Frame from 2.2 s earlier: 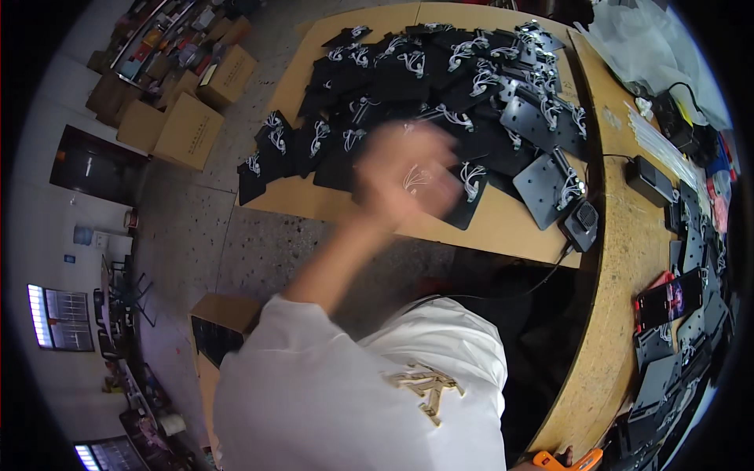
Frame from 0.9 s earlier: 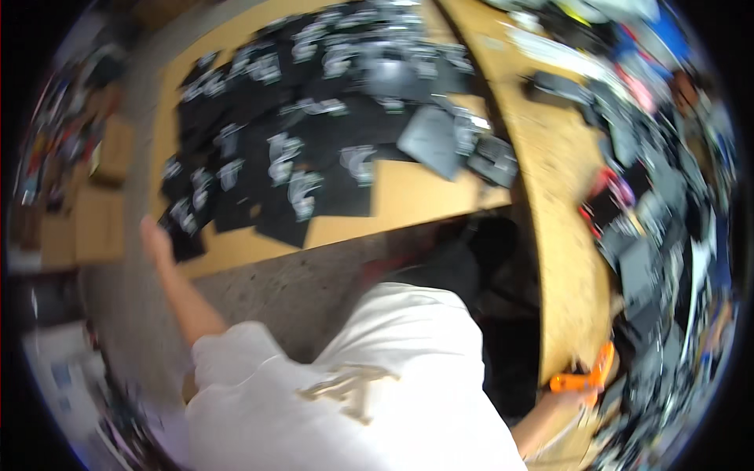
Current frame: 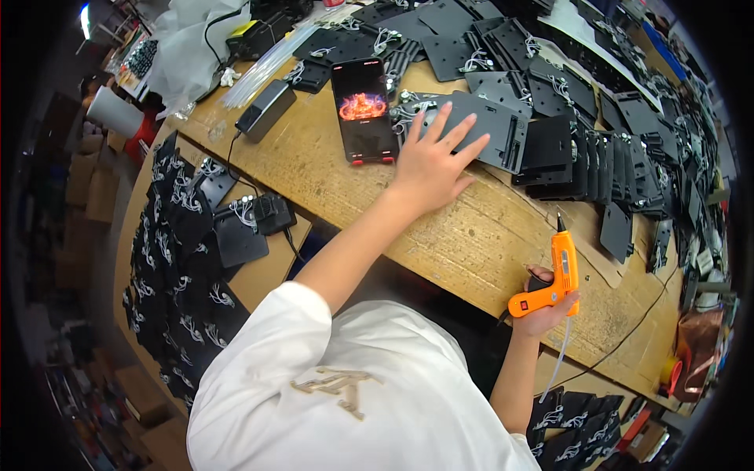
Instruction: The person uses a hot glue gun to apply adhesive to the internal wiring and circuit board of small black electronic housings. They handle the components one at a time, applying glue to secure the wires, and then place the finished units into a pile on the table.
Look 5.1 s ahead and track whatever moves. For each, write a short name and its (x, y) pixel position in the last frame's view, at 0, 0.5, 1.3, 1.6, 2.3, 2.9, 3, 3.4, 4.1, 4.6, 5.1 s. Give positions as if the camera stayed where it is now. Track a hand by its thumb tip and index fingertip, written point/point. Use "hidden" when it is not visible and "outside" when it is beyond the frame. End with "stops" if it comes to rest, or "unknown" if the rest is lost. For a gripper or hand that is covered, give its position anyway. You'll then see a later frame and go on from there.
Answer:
orange hot glue gun: (562, 273) (565, 273) (483, 271) (471, 263) (467, 266) (505, 268) (498, 264) stops
black housing with white wires: (485, 130) (465, 171) (430, 193) (430, 193) (428, 190) (413, 206) stops
left hand: (469, 173)/(479, 144) (427, 188)/(431, 171) (416, 210)/(416, 207) (417, 210)/(417, 207) (413, 206)/(414, 201) (393, 206)/(397, 186) unknown
right hand: (579, 296)/(547, 275) (581, 295)/(551, 272) (478, 294)/(488, 290) (459, 285)/(483, 292) (457, 283)/(480, 296) (522, 287)/(497, 269) (515, 282)/(492, 268) (512, 278)/(491, 270) (508, 275)/(491, 283) (506, 271)/(492, 284) (510, 272)/(493, 278)

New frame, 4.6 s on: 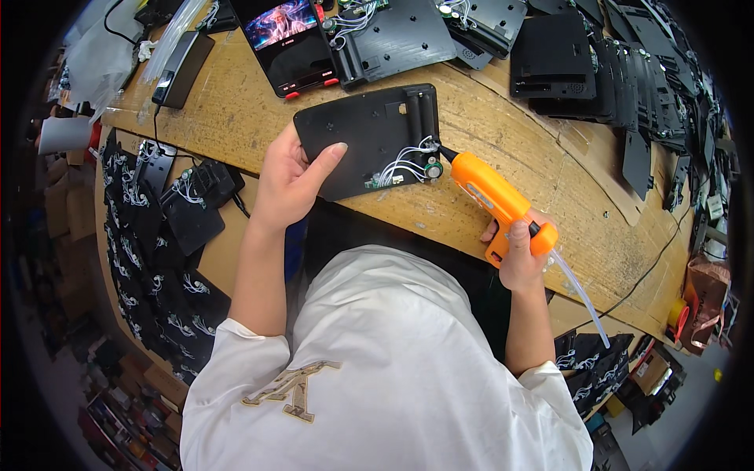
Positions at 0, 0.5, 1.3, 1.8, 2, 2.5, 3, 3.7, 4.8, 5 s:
orange hot glue gun: (496, 198) (498, 197) (497, 198) (492, 196) (492, 197) (493, 200) (488, 196) (479, 211) (568, 176) (568, 176)
black housing with white wires: (370, 139) (370, 140) (370, 139) (370, 138) (370, 139) (370, 140) (371, 141) (376, 143) (625, 315) (581, 406)
right hand: (511, 216)/(492, 228) (516, 216)/(492, 219) (508, 217)/(487, 208) (499, 214)/(489, 231) (498, 213)/(490, 233) (505, 222)/(487, 225) (498, 215)/(485, 228) (474, 238)/(502, 251) (582, 335)/(584, 340) (572, 411)/(567, 416)

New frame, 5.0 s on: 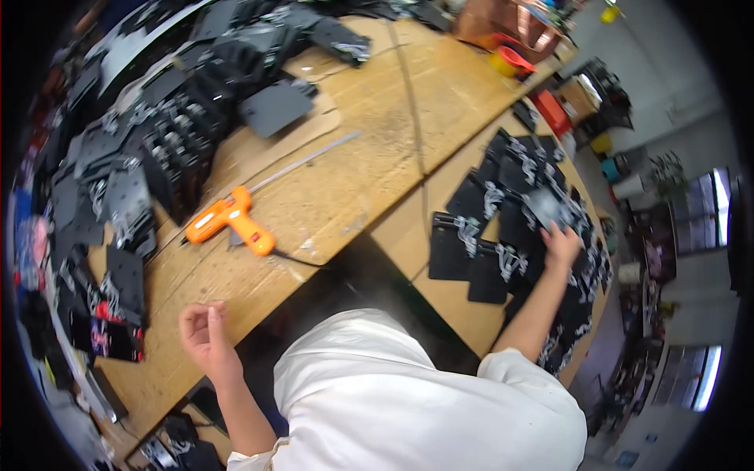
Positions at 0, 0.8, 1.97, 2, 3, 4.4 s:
orange hot glue gun: (227, 217) (227, 217) (230, 206) (229, 206) (219, 296) (231, 308)
black housing with white wires: (276, 107) (270, 111) (160, 334) stops
left hand: (213, 309)/(209, 308) (170, 328)/(173, 330) (180, 340)/(181, 335) stops
right hand: (549, 223)/(554, 229) (254, 153)/(280, 101) (246, 233)/(269, 194) (246, 233)/(269, 197) (253, 321)/(229, 305) (256, 326)/(264, 314)

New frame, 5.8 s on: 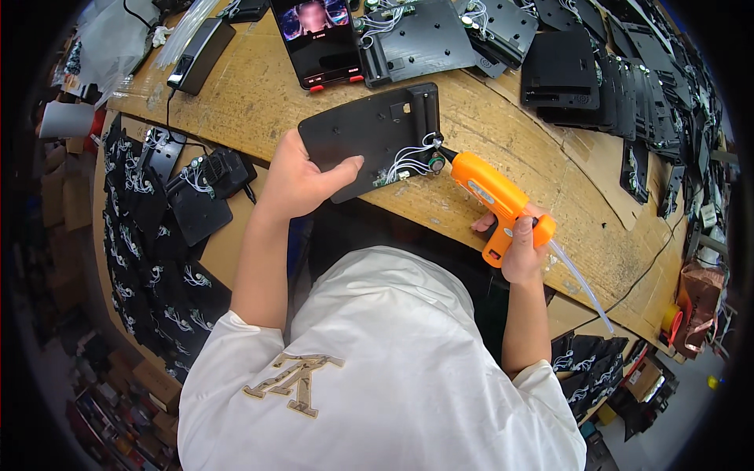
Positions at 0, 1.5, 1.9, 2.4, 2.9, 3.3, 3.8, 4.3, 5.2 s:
orange hot glue gun: (496, 197) (573, 177) stops
black housing with white wires: (372, 139) (428, 126) (612, 388) (528, 462) hidden hidden hidden hidden hidden
left hand: (357, 162)/(361, 139) (418, 156)/(422, 128) (454, 148)/(467, 142) (391, 90)/(399, 87) (439, 389)/(502, 291) (316, 203)/(295, 216) (329, 127)/(290, 148) (337, 125)/(305, 150) (397, 336)/(357, 329)
right hand: (524, 218)/(488, 198) (567, 230)/(590, 207) (590, 394)/(582, 399) (510, 453)/(514, 461) (421, 375)/(426, 366) (578, 387)/(590, 378) (538, 438)/(539, 440) (546, 454)/(545, 453) (549, 357)/(557, 348)

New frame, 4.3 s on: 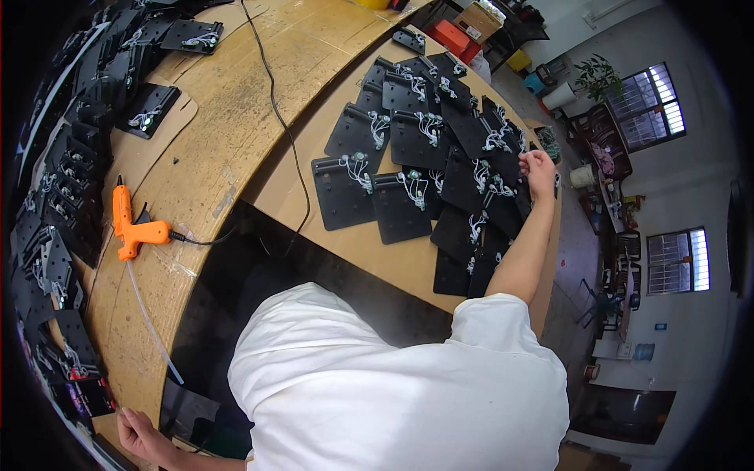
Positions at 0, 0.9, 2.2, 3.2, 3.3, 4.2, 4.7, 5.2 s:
orange hot glue gun: (130, 223) (130, 223) (130, 223) (130, 223) (130, 223) (138, 215) (146, 197) (143, 317)
black housing with white wires: (77, 341) (77, 341) (77, 341) (77, 341) (77, 342) (126, 371) stops
left hand: (123, 407)/(139, 426) (154, 449)/(181, 455) (127, 387)/(135, 392) (136, 377)/(143, 382) (134, 374)/(141, 380) (139, 390)/(123, 391) (131, 387)/(122, 390) (133, 384)/(132, 379)
right hand: (526, 153)/(525, 154) (232, 280)/(221, 270) (344, 257)/(337, 244) (101, 299)/(84, 312) (88, 310)/(75, 330) (156, 222)/(145, 194) (166, 208)/(163, 194) (145, 289)/(166, 314)

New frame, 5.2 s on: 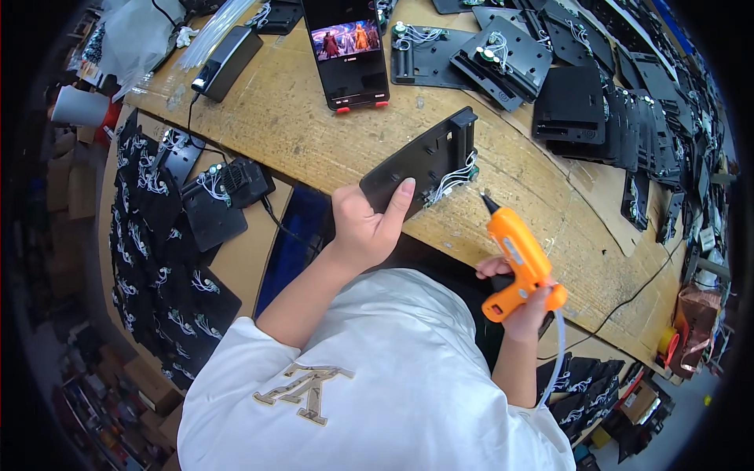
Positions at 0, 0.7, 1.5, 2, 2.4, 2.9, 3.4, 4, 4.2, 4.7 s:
orange hot glue gun: (520, 257) (493, 244) (492, 241) (488, 244) (477, 244) (473, 249) (472, 250) (441, 268) (529, 241) (512, 223)
black housing with white wires: (422, 165) (412, 152) (408, 152) (408, 153) (408, 153) (424, 157) (414, 154) (390, 157) (403, 161) (400, 162)
left hand: (408, 183)/(410, 177) (403, 168)/(403, 172) (401, 169)/(400, 165) (402, 166)/(402, 165) (399, 169)/(401, 164) (415, 177)/(408, 187) (409, 171)/(406, 175) (377, 157)/(385, 157) (384, 162)/(389, 161) (391, 168)/(394, 159)
right hand: (559, 288)/(509, 271) (523, 281)/(487, 248) (513, 283)/(479, 249) (516, 296)/(478, 253) (501, 296)/(475, 254) (476, 307)/(482, 275) (473, 307)/(481, 278) (425, 310)/(463, 285) (533, 275)/(504, 250) (535, 252)/(504, 230)

